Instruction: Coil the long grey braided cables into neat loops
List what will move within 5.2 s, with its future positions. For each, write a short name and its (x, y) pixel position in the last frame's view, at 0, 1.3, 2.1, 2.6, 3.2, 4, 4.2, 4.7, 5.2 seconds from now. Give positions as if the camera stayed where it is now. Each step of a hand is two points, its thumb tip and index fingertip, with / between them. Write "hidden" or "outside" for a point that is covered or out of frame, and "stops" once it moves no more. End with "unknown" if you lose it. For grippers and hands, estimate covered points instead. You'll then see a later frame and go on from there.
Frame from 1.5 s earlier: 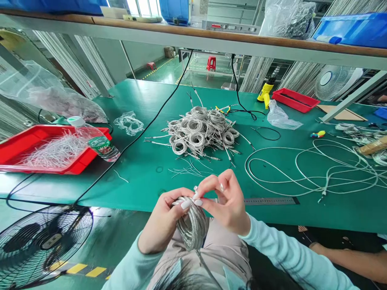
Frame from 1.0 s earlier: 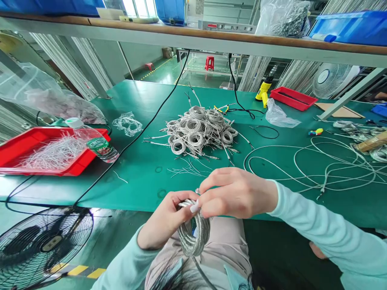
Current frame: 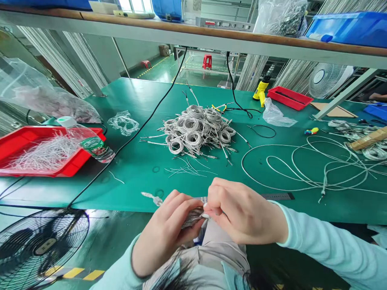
coiled grey braided cable: (193, 216) (201, 203) (202, 208) (203, 209) (201, 198) (203, 206) (199, 195) (201, 205) (191, 192)
left hand: (201, 216)/(204, 207) (203, 211)/(207, 198) (202, 208)/(207, 198) (210, 212)/(211, 202) (207, 207)/(210, 196) (206, 206)/(208, 200) (206, 204)/(209, 195) (205, 208)/(206, 199) (202, 202)/(206, 194)
right hand: (215, 205)/(217, 218) (216, 200)/(224, 206) (221, 206)/(221, 211) (224, 212)/(219, 218) (214, 198)/(226, 192) (217, 205)/(216, 217) (213, 192)/(224, 193) (220, 206)/(216, 216) (206, 194)/(215, 187)

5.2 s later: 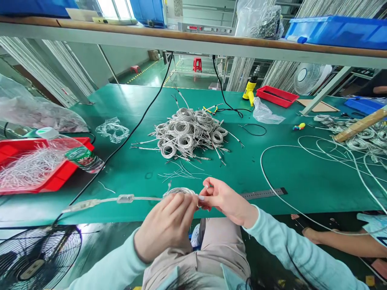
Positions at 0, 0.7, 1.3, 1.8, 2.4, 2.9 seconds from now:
coiled grey braided cable: (181, 198) (181, 198) (185, 201) (189, 217) (185, 214) (185, 207)
left hand: (193, 207)/(197, 199) (192, 211)/(197, 201) (194, 214)/(199, 204) (194, 220)/(197, 212) (188, 216)/(182, 214) (187, 210)/(186, 213)
right hand: (197, 199)/(207, 190) (197, 200)/(210, 193) (202, 199)/(213, 196) (209, 219)/(208, 232) (209, 220)/(204, 226) (201, 209)/(205, 201)

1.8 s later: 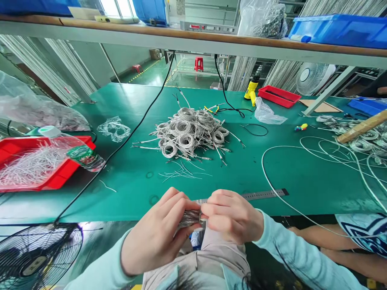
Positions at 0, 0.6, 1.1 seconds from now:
coiled grey braided cable: (190, 217) (186, 213) (186, 207)
left hand: (195, 219)/(198, 212) (189, 216)/(184, 214) (188, 210)/(188, 213)
right hand: (211, 219)/(209, 232) (210, 220)/(206, 227) (203, 209)/(206, 201)

